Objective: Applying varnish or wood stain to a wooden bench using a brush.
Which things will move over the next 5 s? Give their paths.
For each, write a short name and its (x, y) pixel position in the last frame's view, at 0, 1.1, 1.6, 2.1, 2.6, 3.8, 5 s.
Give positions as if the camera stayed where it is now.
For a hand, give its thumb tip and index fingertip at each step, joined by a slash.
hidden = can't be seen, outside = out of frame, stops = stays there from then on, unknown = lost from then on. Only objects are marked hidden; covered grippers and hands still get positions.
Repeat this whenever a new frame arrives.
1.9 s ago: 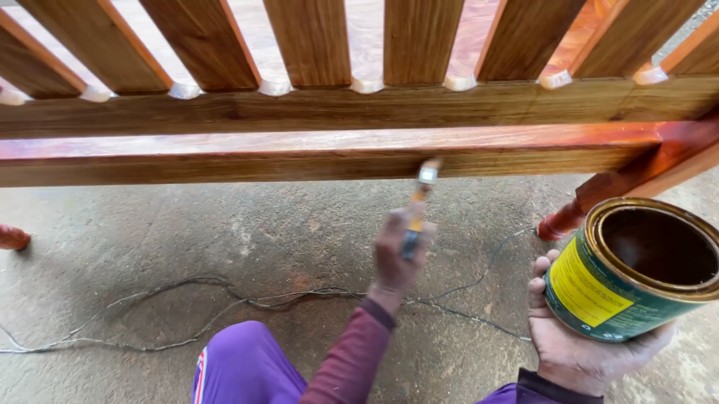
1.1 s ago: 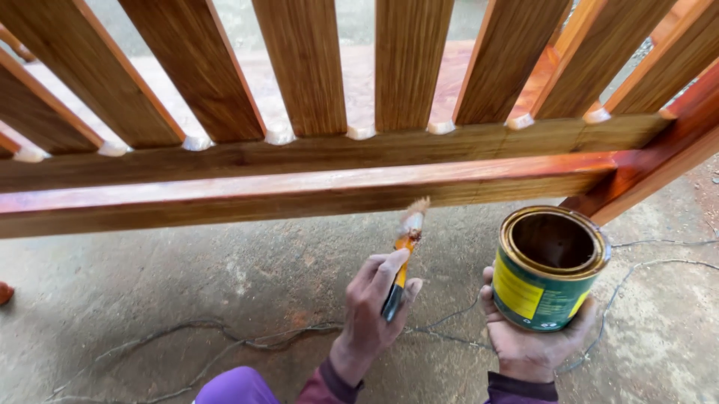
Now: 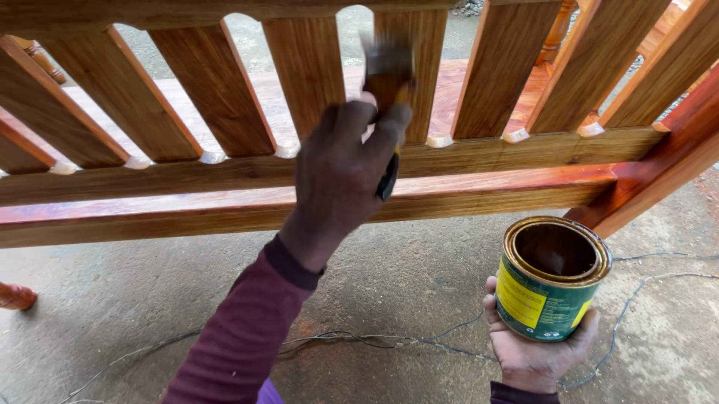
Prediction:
paintbrush with yellow and black handle: (388, 101) (414, 170) (307, 46) (199, 50) (162, 59) (206, 20) hidden
green and yellow varnish can: (550, 281) (551, 279) (544, 279) (541, 277) (544, 280) (560, 292) (591, 309)
left hand: (400, 145)/(400, 122) (431, 187)/(425, 166) (332, 46)/(322, 21) (203, 37)/(183, 17) (184, 43)/(179, 36) (244, 23)/(201, 24) outside/(614, 16)
right hand: (600, 310)/(538, 258) (599, 308)/(538, 258) (591, 309)/(532, 260) (588, 307)/(531, 262) (589, 311)/(531, 264) (608, 320)/(548, 271) (640, 346)/(581, 289)

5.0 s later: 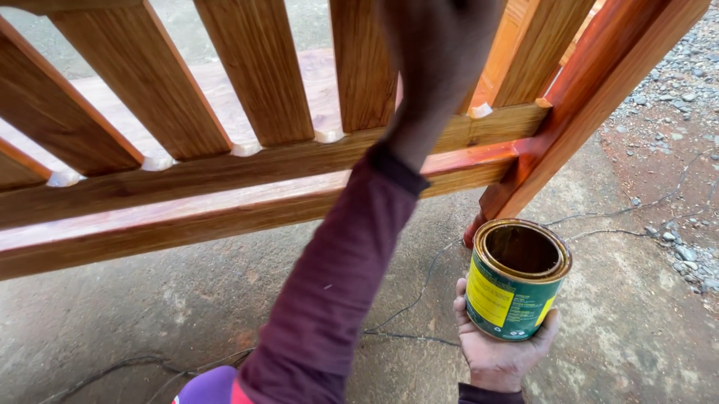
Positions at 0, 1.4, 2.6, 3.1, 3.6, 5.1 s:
paintbrush with yellow and black handle: hidden hidden (246, 181) (202, 120) (218, 185) (293, 182)
green and yellow varnish can: (516, 281) (534, 288) (439, 245) (440, 247) (430, 248) (432, 243)
left hand: outside outside (266, 198)/(252, 181) (229, 147)/(205, 120) (239, 207)/(218, 177) (310, 200)/(301, 172)
right hand: (559, 309)/(506, 263) (577, 321)/(524, 274) (473, 257)/(428, 225) (473, 260)/(427, 231) (460, 260)/(423, 229) (464, 258)/(425, 227)

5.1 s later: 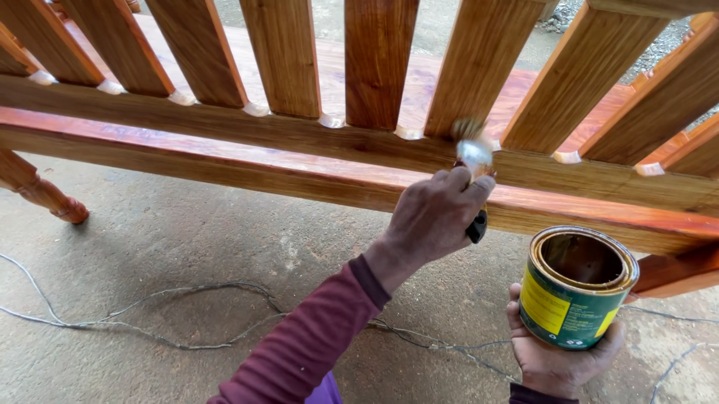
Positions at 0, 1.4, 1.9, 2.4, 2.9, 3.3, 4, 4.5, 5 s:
paintbrush with yellow and black handle: (475, 177) (388, 199) (316, 153) (292, 98) (292, 97) (296, 111) (343, 166) (283, 241) hidden
green and yellow varnish can: (576, 288) (562, 282) (558, 283) (558, 283) (554, 285) (554, 281) (547, 276) (675, 295) hidden
left hand: (481, 201)/(493, 171) (398, 221)/(400, 203) (329, 171)/(330, 151) (300, 91)/(306, 95) (295, 88)/(300, 98) (297, 100)/(303, 108) (348, 167)/(350, 160) (240, 197)/(255, 217) unknown
right hand: (621, 322)/(568, 269) (605, 309)/(552, 264) (605, 307)/(553, 264) (604, 308)/(551, 263) (602, 306)/(548, 264) (601, 306)/(549, 263) (593, 298)/(535, 253) (659, 249)/(585, 225) unknown

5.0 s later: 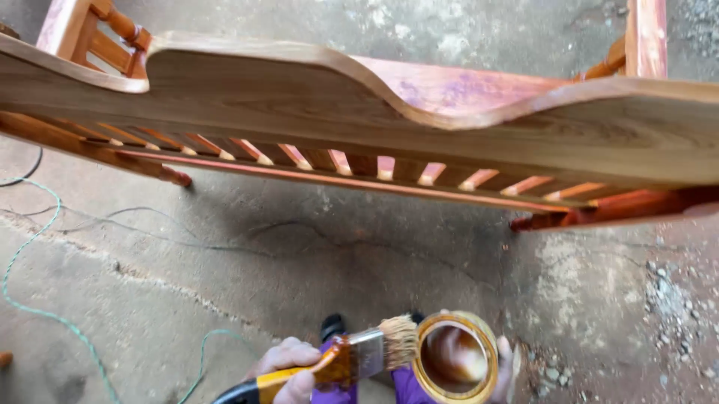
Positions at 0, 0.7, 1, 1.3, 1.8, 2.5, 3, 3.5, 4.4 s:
paintbrush with yellow and black handle: (328, 365) outside outside outside outside outside outside outside (240, 222)
green and yellow varnish can: (456, 357) (449, 403) outside outside outside (444, 391) (455, 391) (445, 382) (437, 352)
left hand: (299, 371)/(306, 352) outside outside outside outside outside outside outside (242, 256)/(234, 223)
right hand: (493, 384)/(447, 364) (518, 373)/(454, 348) (539, 394)/(460, 356) (527, 394)/(459, 352) (520, 393)/(456, 353) (512, 370)/(462, 350) (524, 371)/(467, 347) (515, 364)/(463, 345) (494, 349)/(450, 319)

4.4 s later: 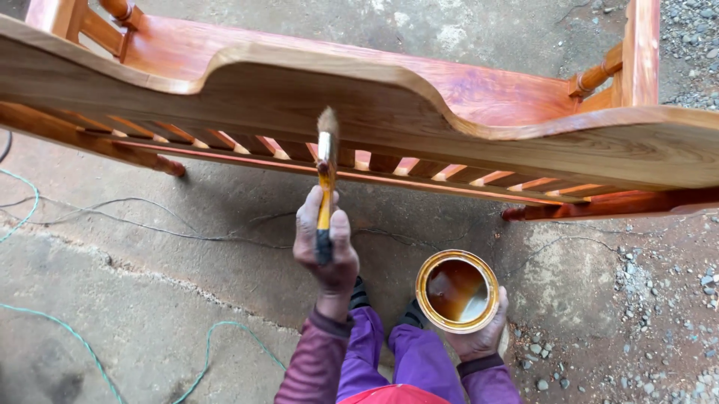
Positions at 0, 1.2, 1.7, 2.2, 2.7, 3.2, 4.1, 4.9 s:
paintbrush with yellow and black handle: (326, 185) (430, 169) (235, 142) (396, 169) (390, 184) (442, 192) (421, 187) (483, 174)
green and yellow varnish can: (457, 292) (473, 298) (476, 302) (483, 301) (494, 313) (504, 322) (516, 339) (583, 356)
left hand: (332, 212)/(318, 187) (424, 192)/(408, 164) (261, 159)/(239, 144) (417, 201)/(403, 172) (422, 209)/(399, 185) (453, 224)/(440, 194) (433, 210)/(418, 183) (499, 194)/(489, 181)
right hand: (504, 286)/(467, 266) (518, 298)/(481, 274) (520, 300)/(484, 278) (523, 304)/(487, 278) (535, 320)/(498, 290) (545, 330)/(506, 296) (554, 343)/(508, 303) (620, 358)/(564, 317)

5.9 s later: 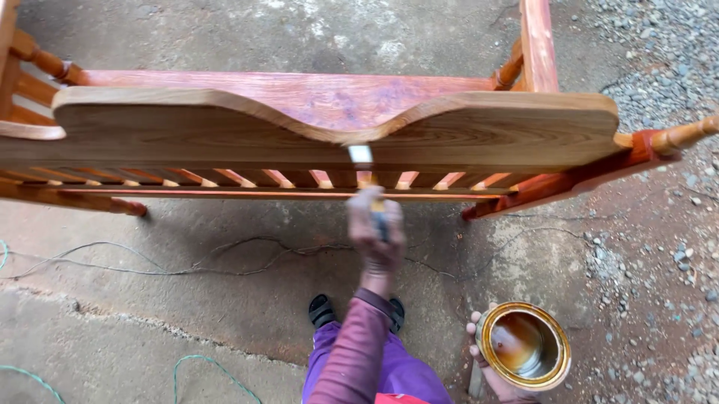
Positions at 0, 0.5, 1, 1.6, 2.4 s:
paintbrush with yellow and black handle: (368, 189) (368, 196) (369, 205) (427, 194) (425, 201)
green and yellow varnish can: (522, 346) (522, 348) (525, 351) (530, 352) (527, 374)
left hand: (379, 204)/(371, 192) (388, 209)/(377, 197) (382, 216)/(373, 203) (445, 220)/(436, 201) (464, 229)/(457, 208)
right hand: (536, 333)/(491, 306) (537, 337)/(490, 310) (541, 341)/(495, 310) (537, 335)/(499, 310) (542, 355)/(500, 323)

